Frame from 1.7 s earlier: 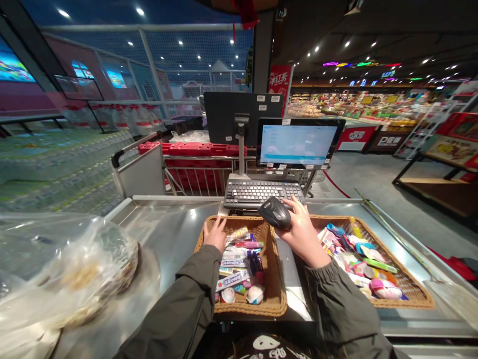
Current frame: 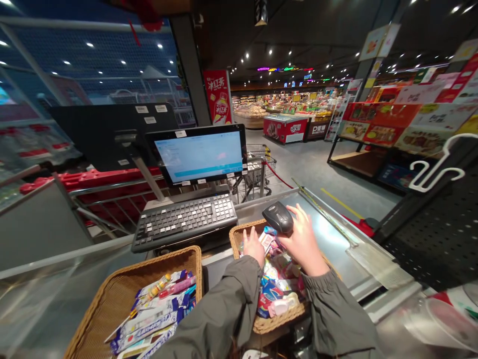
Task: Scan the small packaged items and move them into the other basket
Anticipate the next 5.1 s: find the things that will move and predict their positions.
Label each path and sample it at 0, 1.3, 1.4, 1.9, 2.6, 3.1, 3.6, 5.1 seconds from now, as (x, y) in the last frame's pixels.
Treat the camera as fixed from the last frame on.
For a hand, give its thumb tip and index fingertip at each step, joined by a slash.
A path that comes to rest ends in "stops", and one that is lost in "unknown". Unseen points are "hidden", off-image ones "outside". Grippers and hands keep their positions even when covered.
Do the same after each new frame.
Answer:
black handheld barcode scanner: (279, 217) (252, 230) (244, 233) (222, 244) (216, 247) (213, 237) (196, 249) (280, 234)
pink and white flat snack pack: hidden (215, 215) (210, 215) (194, 219) (186, 219) (176, 232) (148, 291) (153, 315)
left hand: (263, 250)/(263, 241) (206, 223)/(207, 217) (202, 222)/(202, 217) (188, 224)/(189, 218) (182, 223)/(184, 217) (172, 238)/(174, 233) (147, 298)/(147, 291) (272, 288)/(272, 279)
right hand: (281, 234)/(279, 218) (258, 248)/(253, 232) (251, 250)/(245, 234) (231, 263)/(223, 249) (222, 266)/(214, 246) (217, 256)/(213, 235) (201, 268)/(198, 250) (279, 251)/(278, 226)

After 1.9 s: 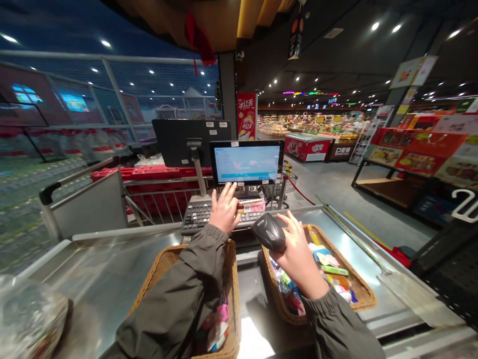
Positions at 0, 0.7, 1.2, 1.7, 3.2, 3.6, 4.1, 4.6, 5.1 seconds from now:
black handheld barcode scanner: (269, 231) (264, 232) (259, 226) (243, 234) (318, 232) (315, 226) (315, 227) (319, 230) (301, 221)
pink and white flat snack pack: (251, 206) (247, 205) (238, 214) (213, 256) (205, 282) stops
blue and red candy tube: hidden hidden hidden hidden hidden hidden hidden (299, 251) (264, 233)
left hand: (238, 213)/(239, 208) (234, 211)/(235, 207) (224, 223)/(225, 219) (198, 268)/(198, 263) (302, 287)/(301, 279) (303, 284)/(300, 276) (284, 280)/(298, 278) (293, 276)/(294, 279) (252, 231)/(255, 229)
right hand: (276, 248)/(270, 235) (269, 248)/(263, 232) (263, 241)/(259, 224) (247, 250)/(244, 235) (317, 246)/(317, 225) (317, 243)/(314, 221) (317, 243)/(315, 221) (318, 245)/(319, 225) (299, 235)/(301, 215)

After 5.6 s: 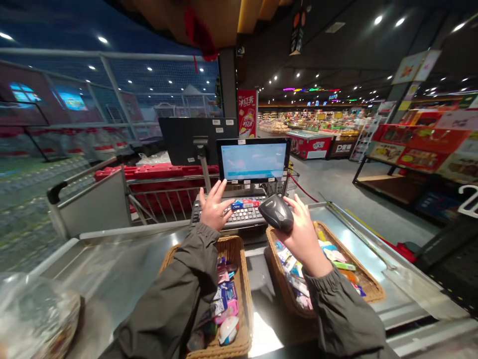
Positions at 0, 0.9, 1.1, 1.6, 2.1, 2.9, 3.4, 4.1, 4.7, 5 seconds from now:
black handheld barcode scanner: (276, 212) (264, 217) (264, 217) (254, 222) (238, 232) (232, 249) (259, 240) (323, 230) (329, 221) (325, 219)
blue and red candy tube: (243, 204) (239, 196) (238, 197) (225, 208) (208, 229) (211, 273) hidden hidden hidden hidden
left hand: (233, 209)/(234, 204) (228, 200)/(230, 196) (227, 201)/(229, 197) (214, 213)/(216, 209) (194, 234)/(196, 230) (201, 294)/(203, 290) (221, 312)/(225, 288) (293, 279)/(293, 266) (298, 271)/(299, 266) (294, 249)/(294, 251)
right hand: (279, 228)/(276, 210) (271, 233)/(264, 213) (270, 233)/(264, 215) (260, 238)/(254, 223) (243, 248)/(237, 233) (240, 263)/(230, 249) (265, 257)/(257, 240) (325, 247)/(321, 227) (332, 237)/(327, 221) (327, 233)/(323, 218)

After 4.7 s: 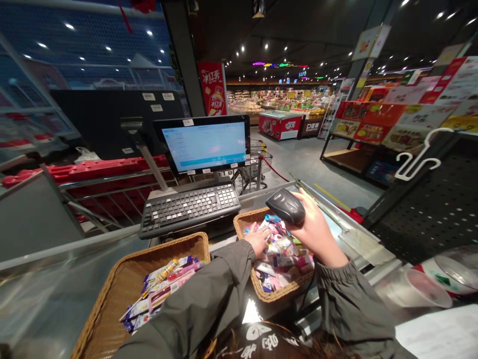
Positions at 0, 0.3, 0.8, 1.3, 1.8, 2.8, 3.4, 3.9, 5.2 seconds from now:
black handheld barcode scanner: (286, 206) (283, 204) (280, 201) (275, 202) (281, 203) (240, 214) (212, 229) (208, 234) (172, 249)
small white and pink candy cup: hidden hidden hidden hidden (262, 240) (212, 196) (190, 198) (186, 200) (152, 276)
left hand: (265, 256)/(267, 251) (261, 235)/(262, 237) (263, 243)/(261, 242) (259, 245)/(261, 239) (264, 243)/(258, 235) (205, 208)/(201, 204) (178, 211)/(176, 206) (174, 214)/(170, 208) (137, 291)/(132, 286)
right hand: (288, 222)/(284, 206) (285, 218)/(281, 203) (280, 214)/(277, 201) (279, 216)/(274, 200) (283, 218)/(279, 200) (244, 232)/(239, 212) (220, 248)/(210, 223) (215, 254)/(206, 229) (181, 266)/(171, 248)

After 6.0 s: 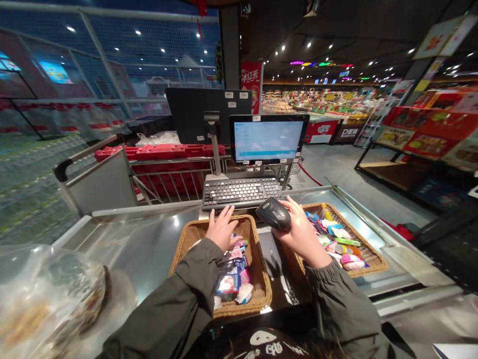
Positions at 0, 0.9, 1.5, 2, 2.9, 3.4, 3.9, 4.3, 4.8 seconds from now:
black handheld barcode scanner: (274, 214) (341, 199) (337, 196) (339, 195) (326, 191) (289, 200) (281, 204) (281, 206) (275, 206)
long white and blue candy packet: hidden hidden hidden (305, 223) (279, 182) (259, 178) (255, 178) (254, 177) (246, 184)
left hand: (240, 236)/(238, 224) (303, 225)/(301, 222) (303, 223)/(305, 219) (303, 221)/(302, 220) (274, 187)/(273, 187) (250, 186)/(250, 184) (245, 186)/(244, 183) (243, 186)/(243, 184) (233, 193)/(233, 190)
right hand: (281, 229)/(272, 213) (342, 211)/(339, 198) (339, 208)/(335, 195) (340, 207)/(337, 195) (324, 203)/(325, 188) (294, 215)/(290, 198) (287, 220)/(280, 202) (285, 221)/(279, 201) (279, 222)/(275, 202)

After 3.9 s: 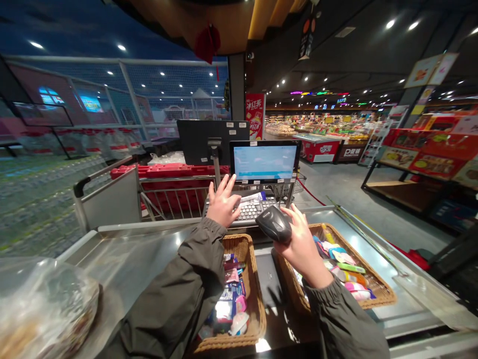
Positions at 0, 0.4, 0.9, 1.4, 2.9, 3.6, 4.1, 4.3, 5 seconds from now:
black handheld barcode scanner: (274, 223) (274, 225) (268, 225) (255, 229) (262, 234) (337, 220) (340, 214) stops
long white and blue candy packet: (252, 197) (251, 197) (244, 203) (224, 223) (232, 264) (206, 272) stops
left hand: (241, 206)/(240, 203) (239, 205)/(239, 203) (230, 211)/(230, 209) (210, 232)/(211, 228) (233, 260)/(233, 248) (297, 254)/(297, 248) (298, 251)/(299, 251) (298, 251)/(301, 250) (299, 262)/(301, 252)
right hand: (280, 240)/(274, 221) (279, 242)/(272, 220) (272, 242)/(268, 221) (259, 244)/(255, 228) (268, 251)/(261, 233) (335, 233)/(335, 217) (340, 228)/(338, 215) (337, 225)/(335, 212) (338, 229)/(337, 216)

